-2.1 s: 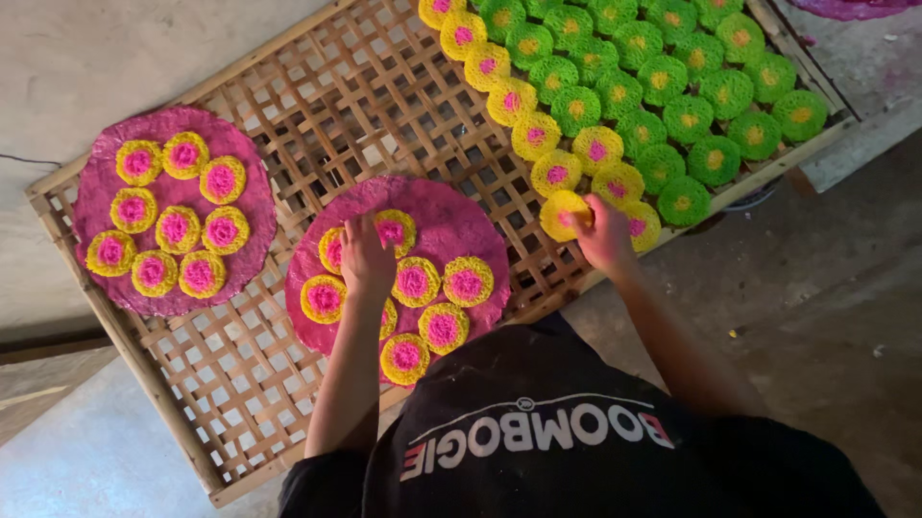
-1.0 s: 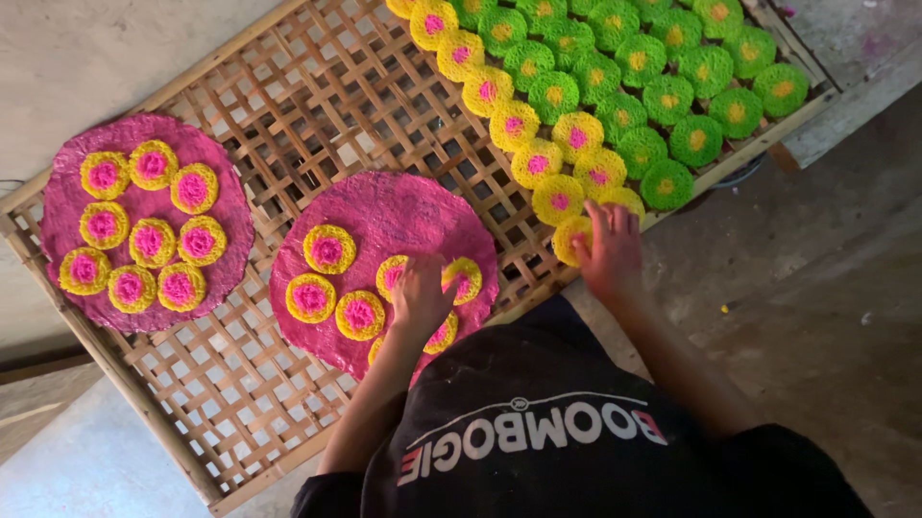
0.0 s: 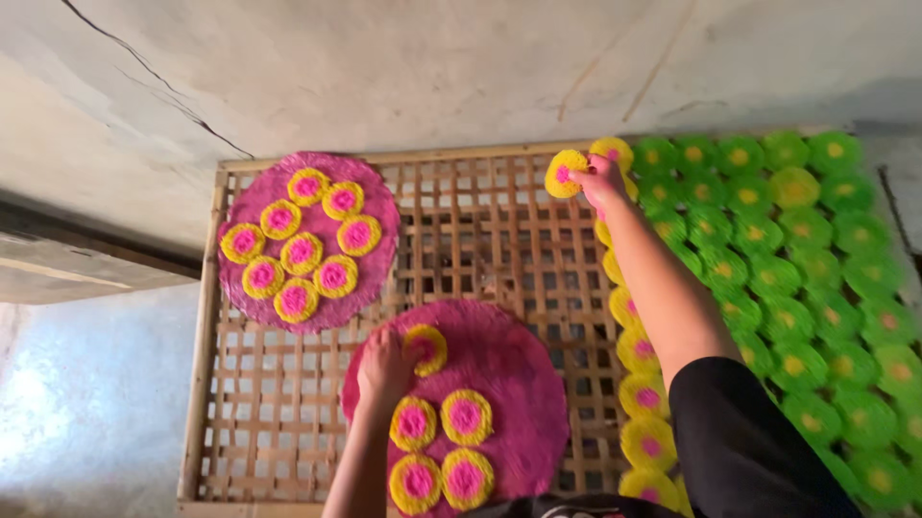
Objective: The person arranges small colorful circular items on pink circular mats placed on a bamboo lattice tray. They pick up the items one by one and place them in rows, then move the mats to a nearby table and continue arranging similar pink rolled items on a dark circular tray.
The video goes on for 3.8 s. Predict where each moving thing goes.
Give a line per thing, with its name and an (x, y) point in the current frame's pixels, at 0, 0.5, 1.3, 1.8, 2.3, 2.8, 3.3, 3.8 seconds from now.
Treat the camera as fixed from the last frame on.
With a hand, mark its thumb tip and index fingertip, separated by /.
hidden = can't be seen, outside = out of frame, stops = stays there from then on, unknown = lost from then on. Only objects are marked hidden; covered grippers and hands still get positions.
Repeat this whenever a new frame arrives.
round pink mat: (455, 410) (455, 410) (455, 410) (455, 410) (489, 398) (485, 360) (462, 349) (462, 349)
yellow cracker with pink center: (566, 174) (534, 175) (570, 192) stops
yellow cracker with pink center: (424, 350) (423, 327) (525, 207) (567, 214) stops
yellow cracker with pink center: (453, 398) (453, 398) (365, 390) (481, 310) (559, 244) (580, 253) stops
yellow cracker with pink center: (412, 423) (412, 423) (412, 423) (412, 423) (412, 423) (483, 365) (594, 277) (585, 280)
yellow cracker with pink center: (467, 417) (467, 417) (467, 417) (467, 417) (467, 417) (467, 417) (466, 366) (493, 352)
left hand: (423, 347)/(396, 336) (430, 327)/(418, 328) (366, 409)/(346, 410) (437, 361)/(413, 346) (398, 401)/(389, 391) (393, 369)/(400, 352) (462, 374)/(439, 351) (503, 358)/(481, 340)
right hand: (567, 175)/(570, 161) (546, 161)/(550, 169) (540, 198)/(540, 177) (496, 295)/(494, 291) (569, 231)/(577, 210) (492, 345)/(484, 325) (604, 253)/(608, 232) (501, 344)/(490, 355)

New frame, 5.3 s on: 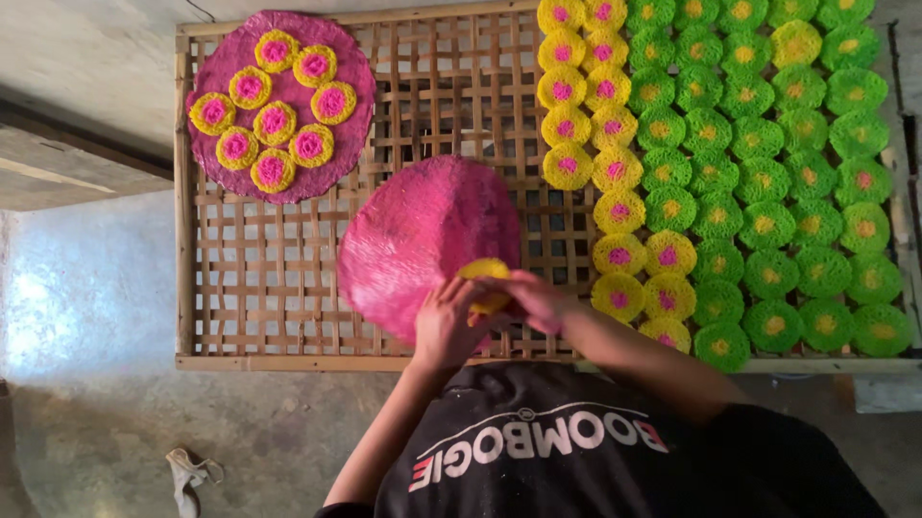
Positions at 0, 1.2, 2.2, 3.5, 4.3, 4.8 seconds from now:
round pink mat: (429, 248) (424, 238) (443, 217) outside hidden hidden
round pink mat: (281, 107) (281, 107) (281, 107) (281, 107) (234, 133) (297, 290)
yellow cracker with pink center: (484, 281) (563, 208) (482, 255) stops
yellow cracker with pink center: hidden (458, 296) (558, 243) (490, 294) stops
yellow cracker with pink center: (314, 66) (314, 66) (314, 66) (314, 66) (314, 66) (272, 247)
left hand: (495, 319)/(473, 295) (439, 298)/(433, 285) (424, 301)/(419, 291) (421, 219)/(411, 192) (294, 209)/(295, 199) (352, 244)/(345, 208)
right hand: (489, 281)/(479, 281) (562, 197)/(567, 184) (552, 230)/(560, 204) outside/(917, 232) (542, 290)/(536, 279) (424, 317)/(419, 305)

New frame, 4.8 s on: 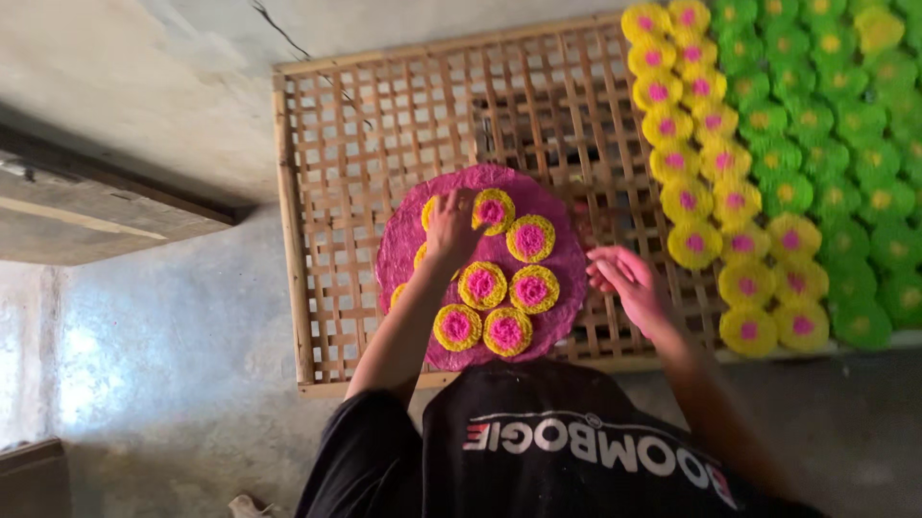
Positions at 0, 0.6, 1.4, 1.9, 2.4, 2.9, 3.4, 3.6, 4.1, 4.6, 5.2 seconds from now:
yellow cracker with pink center: (491, 211) (541, 227) (676, 254) (706, 223) stops
yellow cracker with pink center: (530, 239) (534, 240) (540, 241) (574, 234) (725, 271) (708, 259) stops
yellow cracker with pink center: (533, 289) (533, 289) (533, 289) (533, 289) (545, 276) (575, 290) (584, 55) (550, 48) outside stops
yellow cracker with pink center: (434, 213) (434, 213) (434, 213) (434, 213) (434, 213) (434, 213) (442, 222) (447, 226) (493, 152) (560, 68) outside
yellow cracker with pink center: (445, 264) (445, 264) (445, 264) (445, 264) (445, 264) (445, 264) (445, 264) (445, 264) (445, 264) (437, 258) (491, 196)
left hand: (489, 230)/(476, 197) (560, 248)/(548, 228) (521, 250)/(501, 229) (559, 251)/(546, 242) (529, 285)/(530, 252) (571, 316)/(555, 301) (432, 254)/(405, 236) (431, 262)/(413, 254) (477, 201)/(460, 199) (433, 287)/(405, 272) (478, 239)/(461, 242)
right hand: (603, 266)/(591, 259) (569, 238)/(557, 235) (637, 260)/(649, 252) (638, 258)/(641, 247) (693, 278)/(704, 266) (573, 293)/(560, 295) (575, 68)/(574, 53) (545, 61)/(543, 49) (492, 156)/(477, 172) (554, 85)/(550, 68) (470, 234)/(465, 242)

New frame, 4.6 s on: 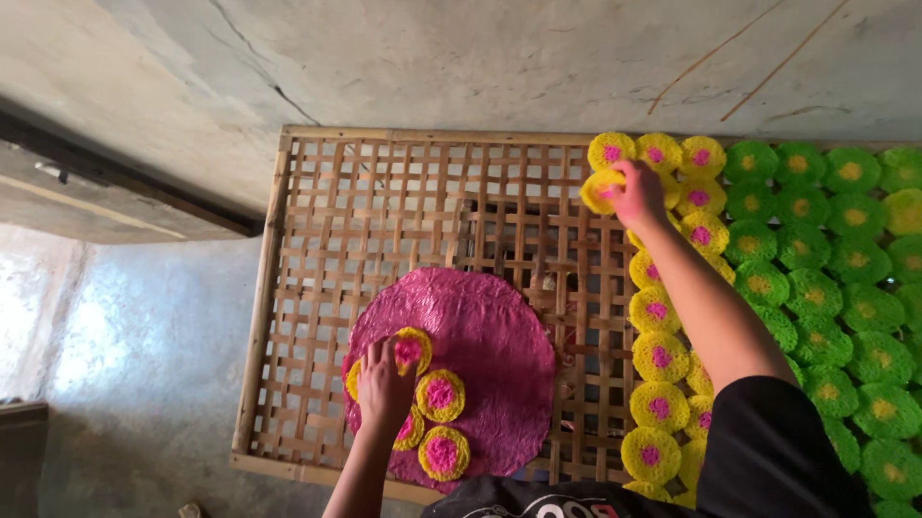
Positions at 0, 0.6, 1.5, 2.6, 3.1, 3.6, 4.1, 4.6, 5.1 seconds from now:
round pink mat: (451, 377) (451, 377) (511, 339) (513, 297) (513, 313) (546, 313) (493, 292) (522, 293) (504, 291)
yellow cracker with pink center: (604, 191) (662, 173) stops
yellow cracker with pink center: (409, 350) (469, 316) (664, 193) stops
yellow cracker with pink center: (439, 394) (439, 394) (439, 394) (500, 322) (656, 280) (668, 259) stops
yellow cracker with pink center: (408, 427) (408, 427) (408, 427) (408, 427) (408, 427) (497, 361) (660, 319) (674, 325) (674, 325)
yellow cracker with pink center: (444, 453) (444, 453) (444, 453) (444, 453) (444, 453) (444, 453) (444, 453) (543, 373) (671, 337)
left hand: (416, 358)/(394, 333) (476, 325)/(459, 320) (421, 324)/(423, 325) (509, 320)/(496, 308) (430, 327)/(404, 304) (476, 328)/(487, 322) (415, 335)/(418, 324) (491, 361)/(506, 342) (433, 346)/(436, 335)
right hand: (615, 183)/(616, 165) (473, 313)/(469, 317) (513, 295)/(505, 282) (540, 320)/(530, 331) (659, 269)/(671, 252) (539, 341)/(525, 342) (668, 299)/(676, 298) (544, 359)/(543, 351) (679, 323)/(693, 307)

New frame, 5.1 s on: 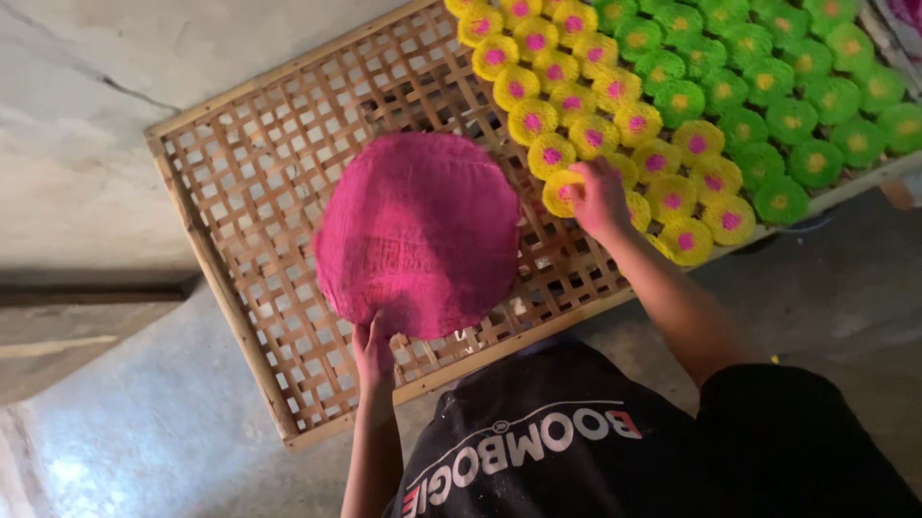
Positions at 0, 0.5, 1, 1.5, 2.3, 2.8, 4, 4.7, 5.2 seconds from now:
round pink mat: (418, 235) (511, 225) outside outside outside outside outside stops
yellow cracker with pink center: (565, 193) (589, 204) (619, 218) (619, 218) (619, 218) hidden hidden hidden hidden
left hand: (379, 315)/(378, 305) (584, 269)/(571, 243) (860, 111)/(848, 102) outside outside outside outside outside outside
right hand: (571, 185)/(574, 165) (580, 266)/(584, 200) outside outside outside outside outside outside outside

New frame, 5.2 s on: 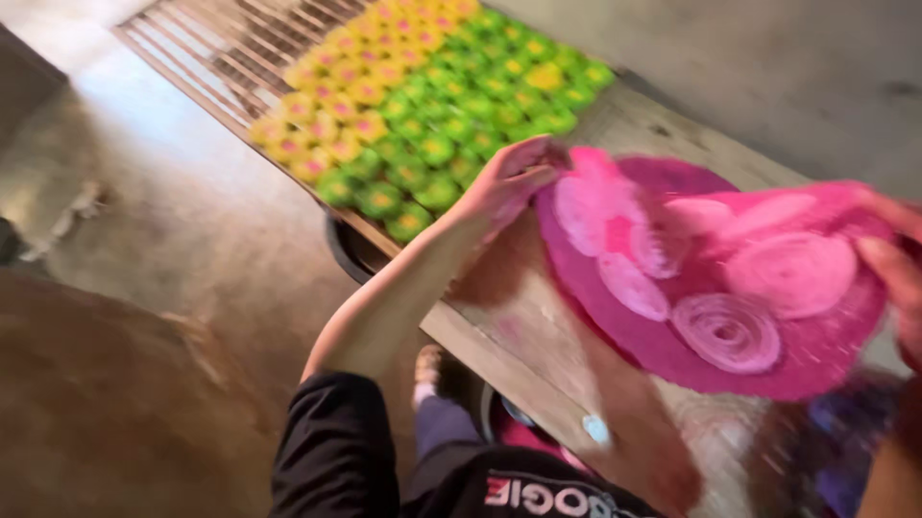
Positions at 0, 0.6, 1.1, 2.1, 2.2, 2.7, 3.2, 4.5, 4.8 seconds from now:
pink mat with pink spiral crackers: (713, 273) (282, 26) (282, 26) hidden hidden hidden hidden hidden hidden
pink mat with pink spiral crackers: hidden hidden hidden outside outside outside outside (896, 457) (912, 466)
small blue spacer cup: hidden hidden hidden (842, 427) (842, 427) (823, 417) (840, 417) hidden hidden
left hand: (555, 175)/(567, 165) (140, 123)/(130, 112) (496, 170)/(497, 166) (780, 257)/(782, 243) (787, 249)/(787, 228) (794, 446)/(851, 403) (832, 450)/(856, 391) (849, 332)/(855, 328) (901, 360)/(911, 351)
right hand: (860, 241)/(860, 202) (399, 28)/outside (711, 283)/(724, 262) outside outside outside outside outside outside

